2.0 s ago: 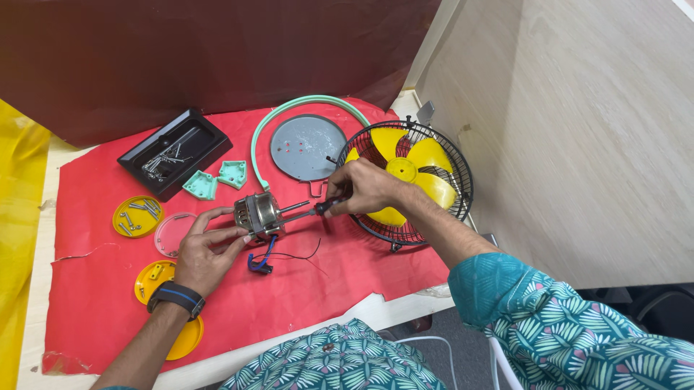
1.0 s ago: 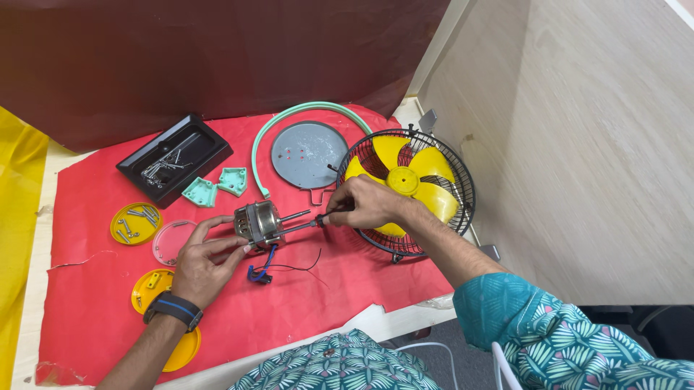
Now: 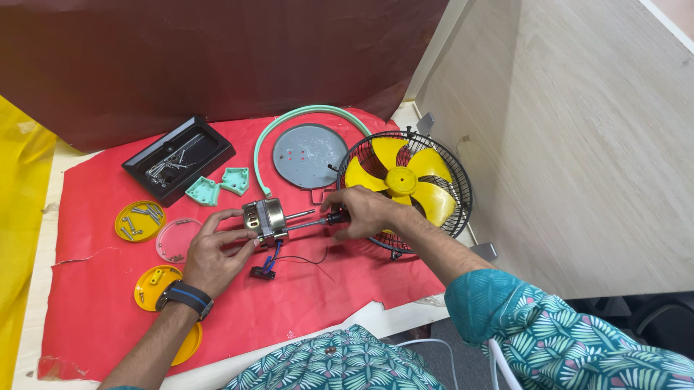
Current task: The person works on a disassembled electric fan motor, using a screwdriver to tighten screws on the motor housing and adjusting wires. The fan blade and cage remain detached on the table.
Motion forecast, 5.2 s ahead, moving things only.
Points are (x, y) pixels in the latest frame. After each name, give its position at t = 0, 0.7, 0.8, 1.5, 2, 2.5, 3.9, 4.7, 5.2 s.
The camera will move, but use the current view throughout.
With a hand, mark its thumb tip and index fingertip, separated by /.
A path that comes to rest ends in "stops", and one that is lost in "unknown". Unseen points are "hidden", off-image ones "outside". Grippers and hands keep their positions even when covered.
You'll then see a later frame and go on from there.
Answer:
right hand: (338, 239)/(331, 215) (341, 231)/(338, 215) (339, 229)/(335, 216) (339, 230)/(341, 214) (340, 230)/(334, 204) (343, 203)/(348, 192) (359, 198)/(366, 182) (359, 193)/(362, 180) (353, 197)/(364, 181)

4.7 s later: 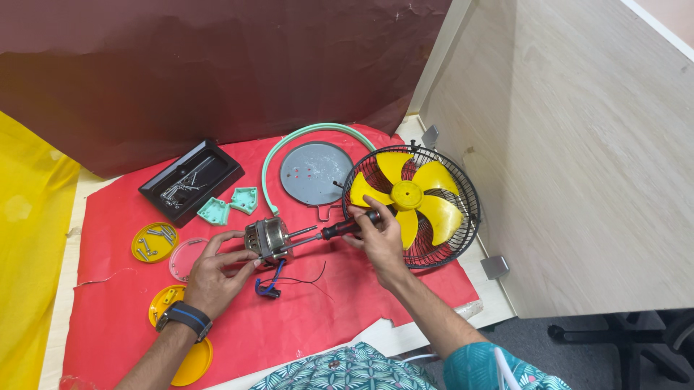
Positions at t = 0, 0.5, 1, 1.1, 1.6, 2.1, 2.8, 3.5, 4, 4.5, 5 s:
right hand: (360, 212)/(363, 198) (354, 216)/(366, 200) (350, 213)/(357, 202) (348, 212)/(352, 212) (351, 211)/(355, 223) (353, 210)/(352, 214) (358, 212)/(357, 203) (355, 207)/(359, 229) (356, 208)/(353, 210) stops

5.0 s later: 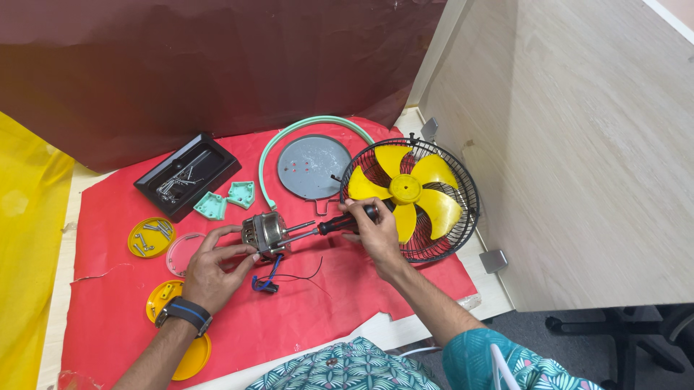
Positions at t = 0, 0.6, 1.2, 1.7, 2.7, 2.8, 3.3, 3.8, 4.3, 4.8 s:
right hand: (352, 203)/(351, 205) (357, 212)/(357, 205) (354, 209)/(353, 219) (356, 210)/(356, 217) (356, 208)/(354, 210) (356, 209)/(353, 205) (352, 214)/(356, 215) stops

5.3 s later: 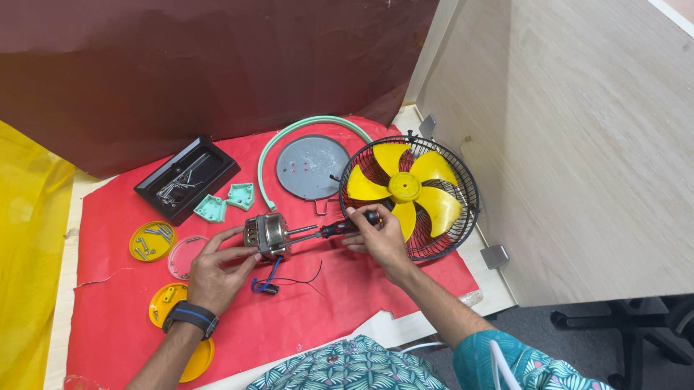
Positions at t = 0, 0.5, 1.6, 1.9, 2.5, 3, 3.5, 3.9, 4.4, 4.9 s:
black-handled screwdriver: (324, 232) (329, 238) (331, 243) (331, 239) (327, 241) stops
right hand: (352, 210)/(356, 216) (363, 220)/(362, 227) (368, 220)/(367, 243) (369, 223)/(365, 227) (360, 233)/(361, 230) (356, 222)/(356, 231) (349, 237)/(350, 243) (347, 248)/(347, 244) (341, 262)/(351, 239) (340, 252)/(348, 248)

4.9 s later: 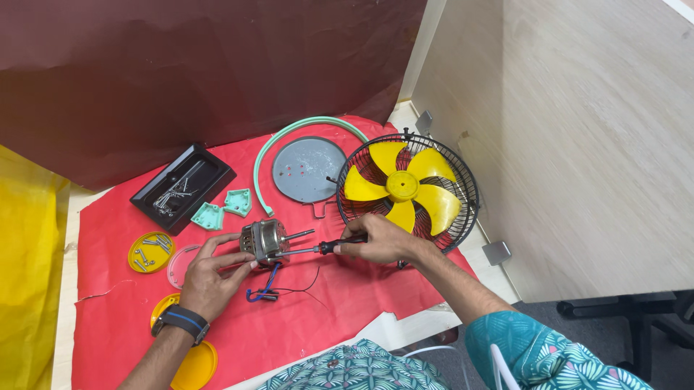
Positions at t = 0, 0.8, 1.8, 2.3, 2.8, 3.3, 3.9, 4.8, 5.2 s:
black-handled screwdriver: (324, 248) (324, 245) (322, 244) (320, 243) (322, 246) (332, 228) (302, 229) (283, 228) (272, 235)
left hand: (251, 265)/(252, 255) (252, 265)/(253, 254) (250, 265)/(252, 254) (249, 265)/(251, 254) (252, 264)/(253, 254) (271, 263)/(251, 259) (267, 259)/(250, 260) (261, 263)/(257, 257) (260, 262)/(257, 255)
right hand: (338, 255)/(346, 250) (336, 258)/(343, 240) (333, 258)/(339, 241) (332, 254)/(338, 242) (330, 247)/(341, 254) (328, 239)/(334, 246) (288, 260)/(301, 252) (281, 262)/(287, 241) (282, 258)/(288, 243)

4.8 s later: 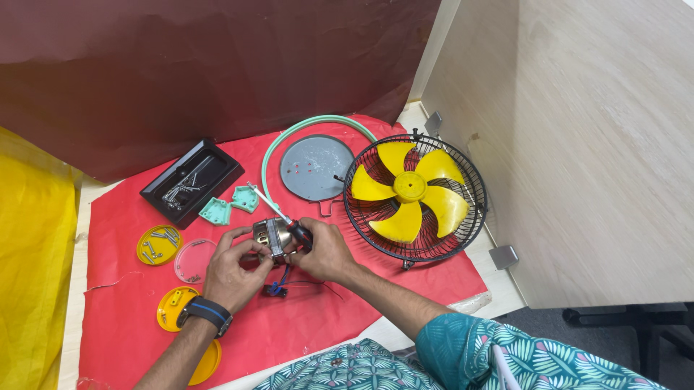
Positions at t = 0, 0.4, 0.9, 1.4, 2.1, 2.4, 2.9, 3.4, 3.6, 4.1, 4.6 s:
black-handled screwdriver: (291, 224) (279, 231) (275, 232) (266, 236) (292, 223) (294, 220) (282, 221) stops

